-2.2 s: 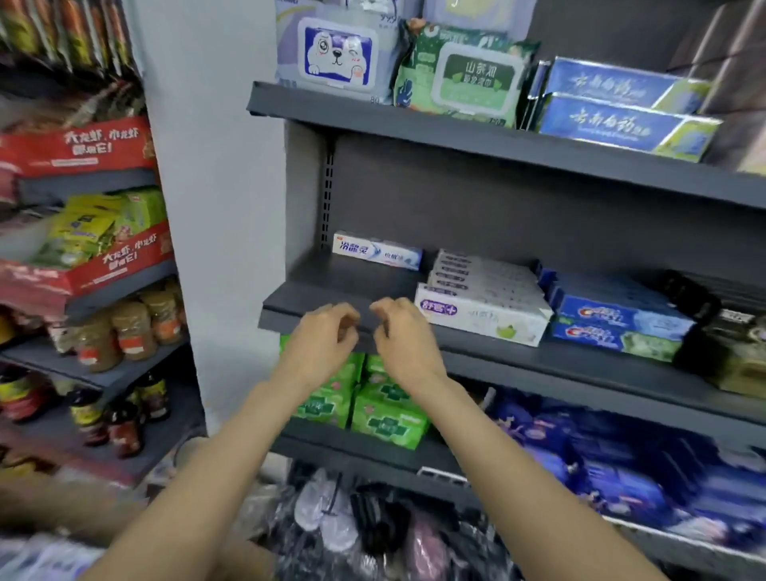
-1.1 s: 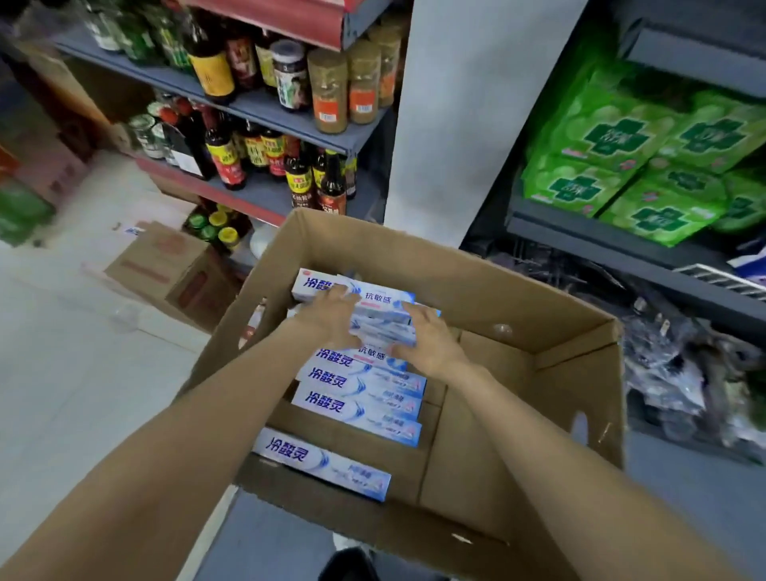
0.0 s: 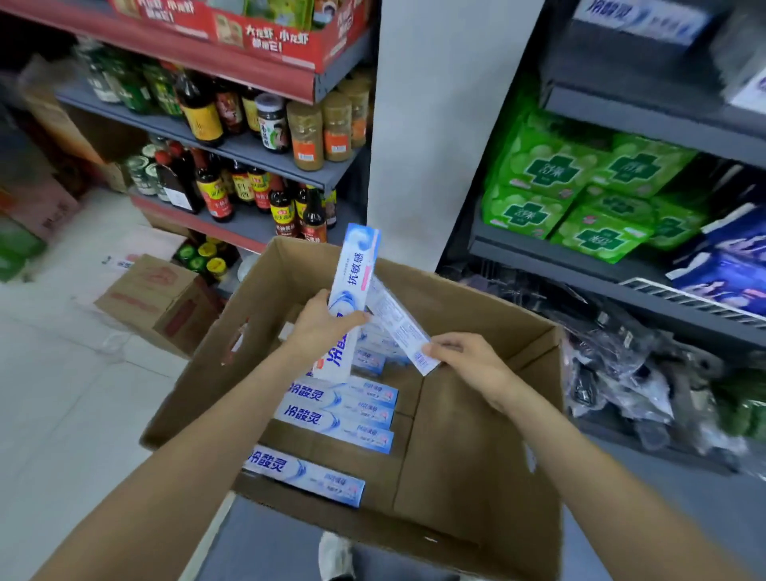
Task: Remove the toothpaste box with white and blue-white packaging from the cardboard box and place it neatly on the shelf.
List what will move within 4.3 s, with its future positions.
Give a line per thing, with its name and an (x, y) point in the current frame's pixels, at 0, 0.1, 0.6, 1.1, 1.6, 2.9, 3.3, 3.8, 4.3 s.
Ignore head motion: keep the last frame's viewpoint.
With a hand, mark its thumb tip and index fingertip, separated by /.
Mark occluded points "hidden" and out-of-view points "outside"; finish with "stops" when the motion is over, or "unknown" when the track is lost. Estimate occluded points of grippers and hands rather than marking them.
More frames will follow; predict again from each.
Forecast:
white and blue toothpaste box: (347, 303) (374, 286) (747, 196) outside (663, 14) (627, 38) (644, 27) stops
white and blue toothpaste box: (397, 323) (426, 308) outside outside outside outside outside stops
left hand: (372, 314)/(353, 303) (400, 289)/(387, 284) outside outside (666, 21)/outside outside outside (672, 151)/(645, 157) (423, 351)/(412, 342)
right hand: (419, 349)/(419, 348) (449, 339)/(445, 339) outside outside outside outside outside (708, 183)/(685, 174) (485, 353)/(468, 349)

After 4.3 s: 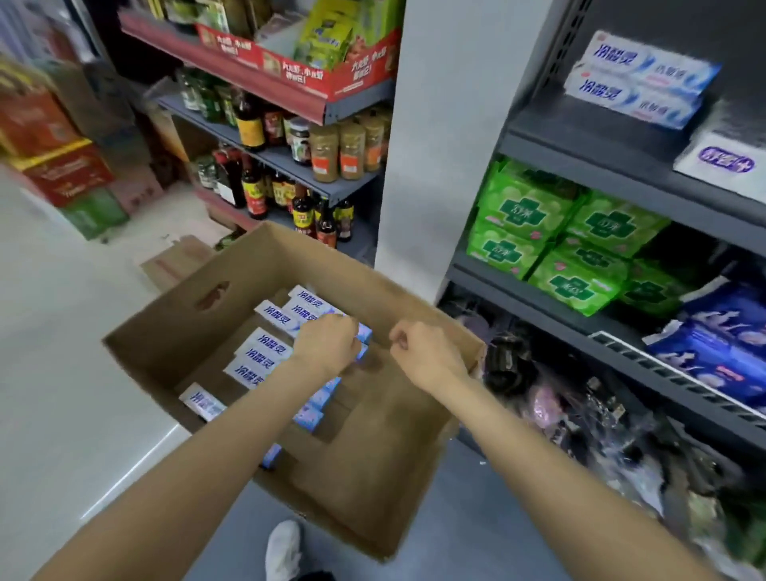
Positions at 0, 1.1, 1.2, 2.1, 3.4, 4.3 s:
white and blue toothpaste box: (293, 323) (306, 316) (311, 317) (684, 264) (670, 61) (662, 90)
white and blue toothpaste box: (321, 307) (314, 299) (321, 297) (715, 211) (724, 22) (662, 54)
left hand: (350, 332)/(348, 325) (290, 317)/(300, 299) (296, 316)/(303, 286) (632, 203)/(605, 194) (639, 47)/(599, 52) (617, 74)/(593, 62)
right hand: (398, 343)/(389, 339) (331, 349)/(352, 327) (336, 338)/(349, 324) (708, 307)/(713, 279) (724, 39)/(729, 40) (680, 64)/(683, 38)

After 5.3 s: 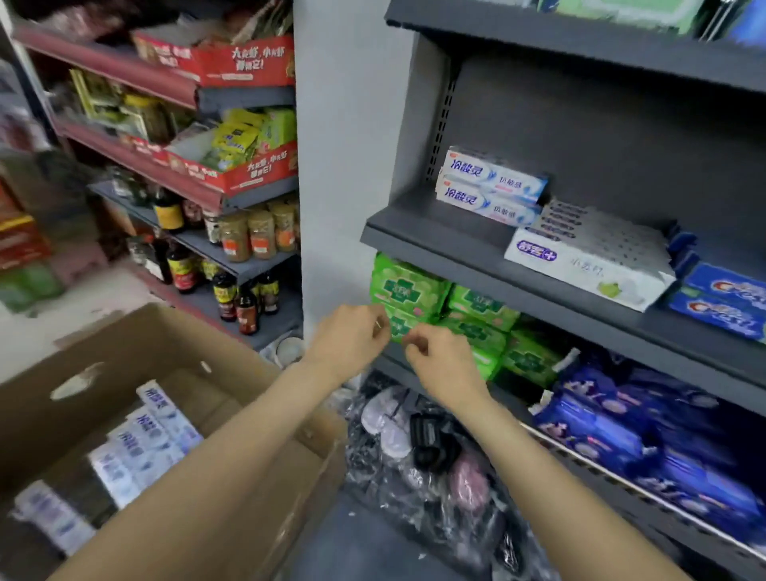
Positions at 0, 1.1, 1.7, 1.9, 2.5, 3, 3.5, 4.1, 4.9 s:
white and blue toothpaste box: (156, 437) (156, 437) (151, 442) (157, 433) (154, 429) (220, 342) (429, 270) (450, 178) (487, 213)
white and blue toothpaste box: (169, 416) (169, 416) (170, 413) (171, 408) (182, 402) (252, 309) (462, 222) (537, 164) (490, 177)
left hand: (385, 323)/(385, 323) (131, 457)/(161, 403) (131, 470)/(166, 402) (132, 469)/(168, 399) (152, 425)/(145, 375) (219, 320)/(236, 320) (405, 245)/(407, 243) (444, 173)/(405, 160) (454, 193)/(438, 178)
right hand: (410, 346)/(398, 342) (158, 461)/(206, 423) (161, 475)/(199, 421) (167, 464)/(196, 411) (160, 447)/(194, 427) (188, 374)/(257, 345) (481, 253)/(478, 264) (561, 170)/(553, 188) (516, 171)/(521, 163)

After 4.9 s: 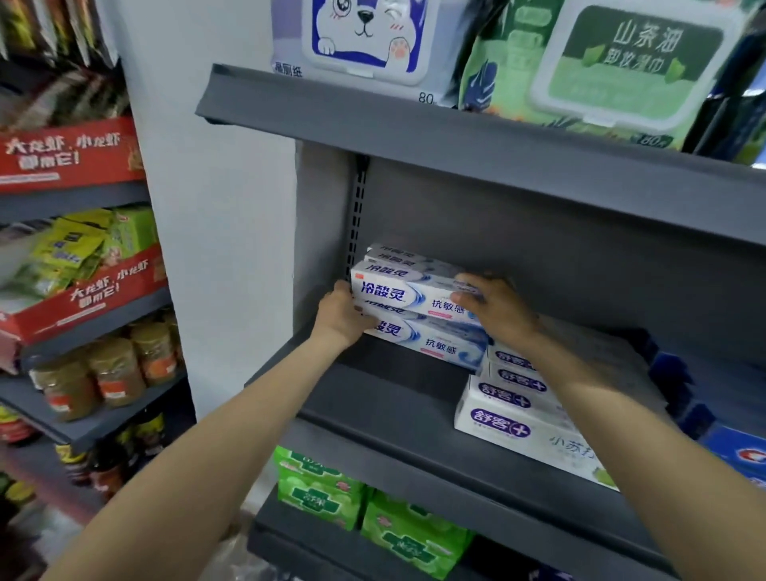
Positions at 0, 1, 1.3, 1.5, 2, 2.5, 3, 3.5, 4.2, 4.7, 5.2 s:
bunch of white and blue toothpaste boxes: outside outside outside outside outside outside outside outside outside (371, 344) (386, 328)
left hand: (374, 318)/(352, 295) (344, 517)/(343, 485) outside outside outside outside outside outside (357, 456)/(369, 448) (353, 317)/(302, 314) (374, 327)/(327, 313)
right hand: (451, 292)/(455, 275) (395, 563)/(380, 528) outside outside outside outside outside outside (425, 565)/(442, 512) (398, 320)/(402, 275) (418, 310)/(426, 289)

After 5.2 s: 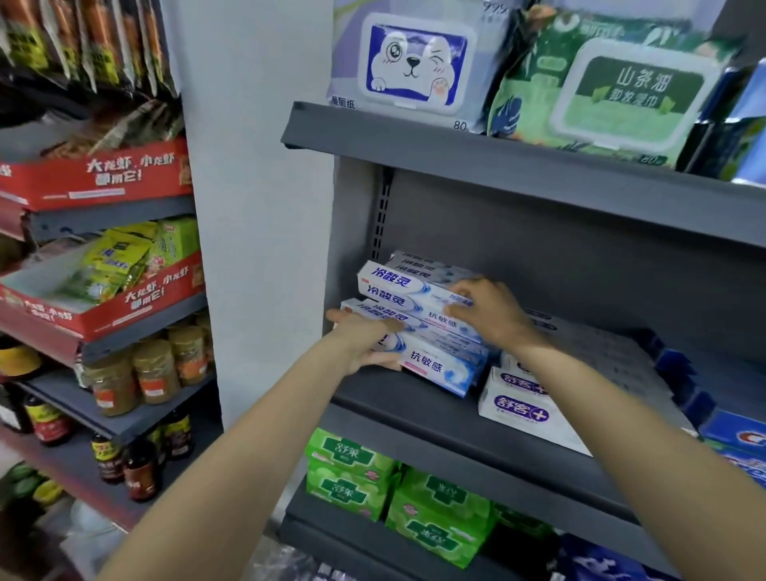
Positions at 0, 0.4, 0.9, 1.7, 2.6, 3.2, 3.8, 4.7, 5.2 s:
bunch of white and blue toothpaste boxes: (419, 323) (431, 326) (434, 328) (476, 344) hidden hidden hidden hidden hidden
left hand: (404, 325)/(361, 313) (411, 337)/(371, 293) (435, 351)/(430, 316) outside outside outside outside outside outside
right hand: (442, 310)/(449, 292) (471, 292)/(471, 280) (482, 321)/(468, 287) outside outside outside outside outside outside

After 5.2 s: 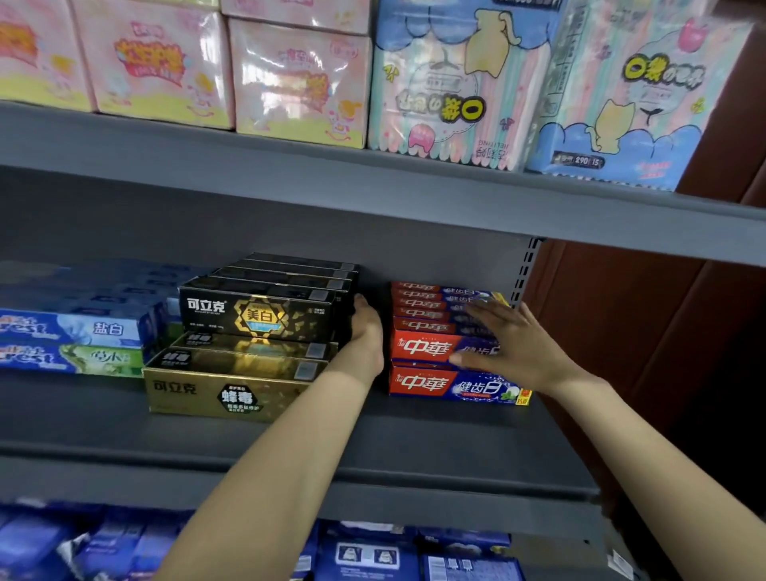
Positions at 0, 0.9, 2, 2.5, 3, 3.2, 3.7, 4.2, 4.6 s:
left hand: (366, 294)/(381, 305) (399, 303)/(410, 321) (421, 358)/(400, 327) (416, 357)/(398, 346) (412, 352)/(397, 335) (412, 353)/(400, 335) (353, 321)/(366, 303) (213, 259)/(213, 253) (205, 289)/(205, 289)
right hand: (452, 355)/(461, 303) (434, 369)/(458, 300) (479, 370)/(535, 328) (497, 376)/(506, 361) (500, 374)/(533, 328) (498, 375)/(542, 311) (443, 353)/(447, 300) (286, 309)/(324, 271) (280, 344)/(315, 283)

